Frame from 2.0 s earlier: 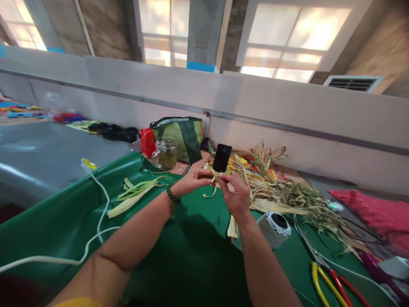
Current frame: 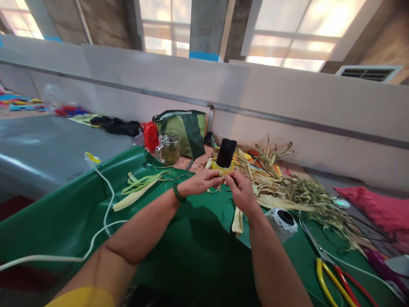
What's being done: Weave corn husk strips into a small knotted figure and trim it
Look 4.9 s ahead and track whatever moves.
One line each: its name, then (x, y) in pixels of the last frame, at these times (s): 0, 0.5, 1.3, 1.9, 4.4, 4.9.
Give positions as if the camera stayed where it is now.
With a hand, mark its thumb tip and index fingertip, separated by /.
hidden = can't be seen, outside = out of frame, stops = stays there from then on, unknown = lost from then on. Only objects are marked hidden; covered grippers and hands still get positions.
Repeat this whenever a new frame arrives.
small knotted corn husk figure: (223, 175) (221, 179) (224, 177) (224, 178) (212, 165) (213, 166)
left hand: (229, 181)/(219, 185) (226, 181)/(223, 183) (222, 179)/(226, 181) (219, 181)/(222, 183) (216, 168)/(216, 168) (216, 169)/(215, 169)

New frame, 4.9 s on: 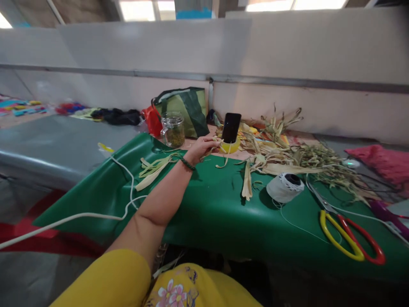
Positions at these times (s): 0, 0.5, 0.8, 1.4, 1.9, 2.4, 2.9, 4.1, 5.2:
small knotted corn husk figure: (217, 141) (211, 139) (220, 138) (253, 231) (242, 230) (231, 222) (233, 228) (238, 208) (242, 232)
white thread strand: (300, 229) (300, 229) (316, 229) (349, 288) (274, 247) (249, 240) (254, 241) hidden (258, 240)
left hand: (221, 143)/(220, 143) (218, 132)/(217, 131) (225, 132)/(224, 134) (263, 240)/(258, 238) (248, 235)/(241, 232) (241, 226)/(237, 222) (246, 234)/(238, 232) (244, 210)/(240, 210) (253, 237)/(244, 233)

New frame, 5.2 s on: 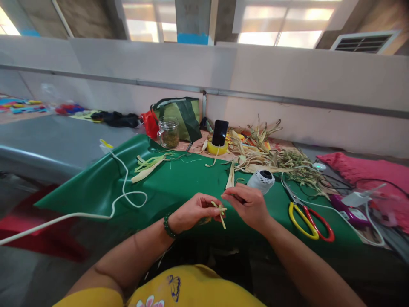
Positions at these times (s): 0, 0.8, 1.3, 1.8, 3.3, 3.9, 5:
small knotted corn husk figure: (220, 211) (214, 205) stops
white thread strand: (222, 202) (219, 202) (243, 197) (242, 198) (238, 195) (239, 188) (241, 186)
left hand: (226, 211)/(222, 214) (218, 206)/(217, 207) (213, 201)/(215, 202) (211, 203)/(214, 204) (210, 204)/(211, 206) (213, 204)/(213, 206) (215, 205)/(214, 206)
right hand: (223, 194)/(223, 200) (217, 197)/(217, 203) (217, 205)/(216, 209) (215, 206)/(213, 211) (213, 206)/(212, 211) (214, 198)/(213, 203) (214, 196)/(214, 202)

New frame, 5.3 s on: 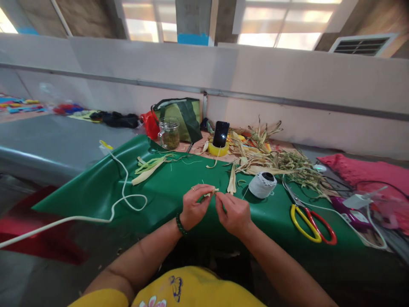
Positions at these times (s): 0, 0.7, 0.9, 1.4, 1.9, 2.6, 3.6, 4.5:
small knotted corn husk figure: (213, 194) (218, 199) (218, 200) (222, 190) (215, 191) stops
white thread strand: (245, 194) (247, 191) (242, 189) (231, 183) (221, 178) (222, 183) (217, 185) (217, 187)
left hand: (212, 193)/(215, 192) (213, 195)/(214, 196) (216, 198)/(214, 203) (223, 186)/(222, 189) (223, 190)/(219, 190) (222, 191)/(216, 188) (210, 188)/(212, 190) (216, 188)/(211, 187)
right hand: (217, 199)/(212, 198) (224, 196)/(221, 202) (223, 197)/(221, 205) (223, 189)/(222, 193) (226, 174)/(224, 177) (220, 193)/(220, 200) (218, 189)/(219, 183) (218, 188)/(221, 176)

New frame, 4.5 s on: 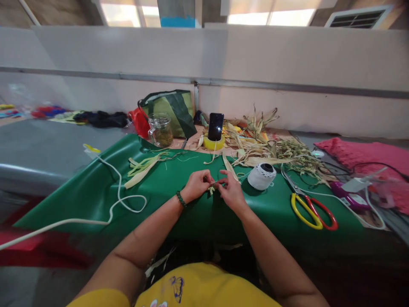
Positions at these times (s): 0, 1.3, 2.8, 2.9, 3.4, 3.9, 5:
small knotted corn husk figure: (212, 189) (219, 197) (221, 186) (222, 186) (224, 191) (223, 194) (222, 195)
white thread strand: (215, 183) (216, 185) hidden hidden (227, 178) (228, 183) (227, 183)
left hand: (214, 184)/(209, 184) (221, 179)/(213, 180) (220, 173)/(217, 175) (222, 172)/(219, 173) (226, 179)/(224, 172) (225, 182)/(227, 178) (224, 182)/(226, 184)
right hand: (217, 183)/(218, 171) (223, 182)/(222, 185) (219, 179)/(219, 180) (221, 178)/(219, 180) (231, 175)/(230, 182) (231, 181)/(230, 187) (230, 181)/(227, 186)

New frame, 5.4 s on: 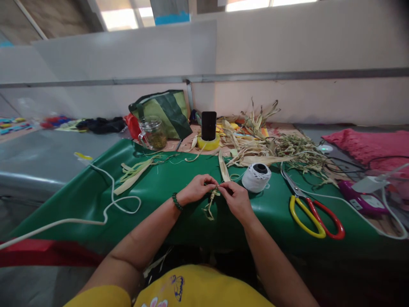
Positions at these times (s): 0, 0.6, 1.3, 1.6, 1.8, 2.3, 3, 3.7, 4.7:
white thread strand: (218, 187) (218, 187) (222, 196) (222, 194) (218, 192) (228, 185) (224, 192) (237, 187) hidden
left hand: (215, 186)/(218, 188) (217, 188)/(217, 190) (206, 186)/(204, 192) (207, 186)/(206, 191) (209, 188)/(208, 194) (210, 199)/(210, 187) (209, 204)/(220, 196) (208, 206)/(219, 192) (214, 198)/(216, 204)
right hand: (219, 186)/(218, 189) (219, 184)/(220, 191) (226, 191)/(228, 198) (226, 192)/(227, 198) (219, 192)/(219, 191) (218, 194)/(215, 199) (222, 192)/(224, 193) (212, 201)/(215, 202) (214, 193)/(214, 200)

